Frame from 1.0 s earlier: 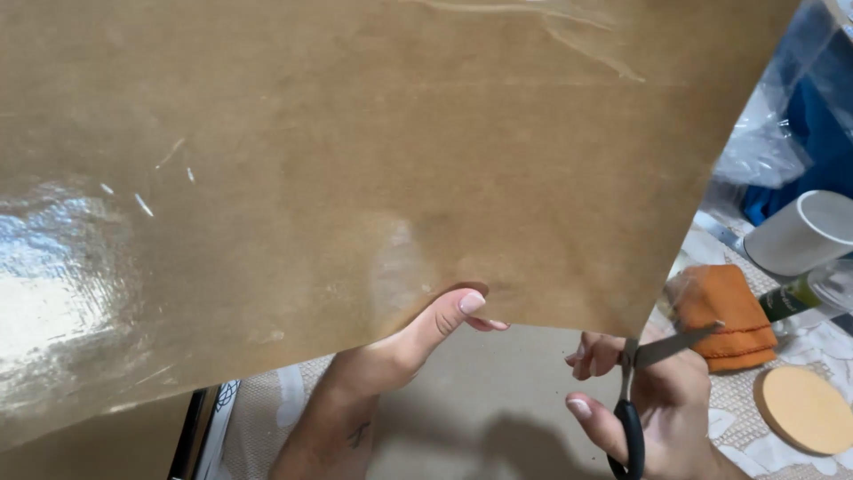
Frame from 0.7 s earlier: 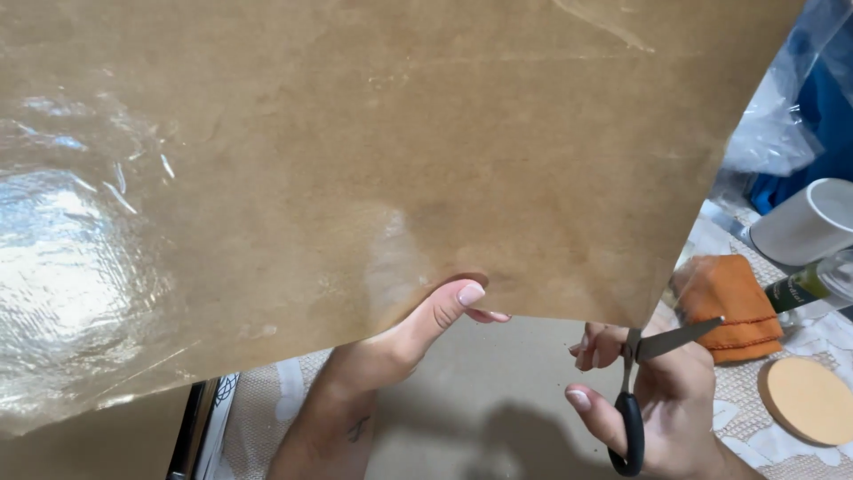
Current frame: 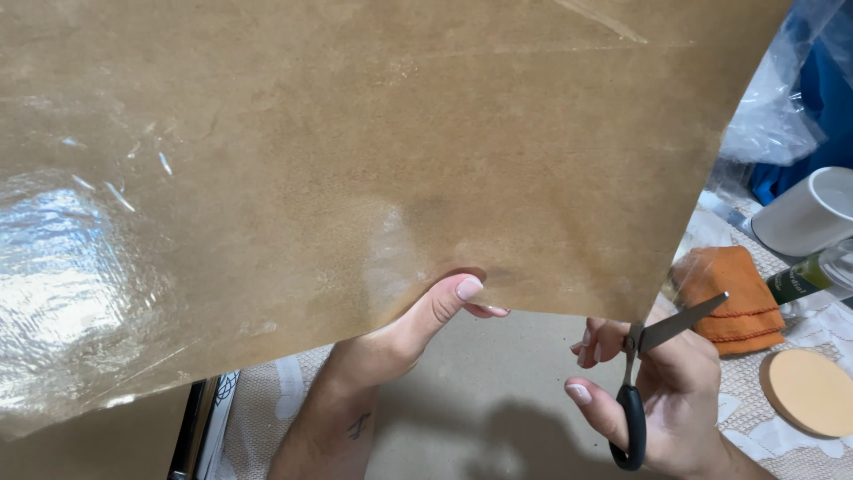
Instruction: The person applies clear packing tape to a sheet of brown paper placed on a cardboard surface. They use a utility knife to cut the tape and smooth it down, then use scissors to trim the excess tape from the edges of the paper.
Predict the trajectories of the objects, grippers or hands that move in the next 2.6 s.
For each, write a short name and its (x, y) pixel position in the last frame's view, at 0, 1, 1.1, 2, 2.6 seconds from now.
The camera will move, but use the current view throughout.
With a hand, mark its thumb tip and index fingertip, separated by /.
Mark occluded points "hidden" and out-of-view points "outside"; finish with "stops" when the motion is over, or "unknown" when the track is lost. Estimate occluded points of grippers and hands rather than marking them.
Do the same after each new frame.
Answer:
right hand: (571, 380)/(600, 359) (568, 372)/(603, 368) (567, 371)/(603, 370) (564, 382)/(604, 368) (559, 379)/(610, 376)

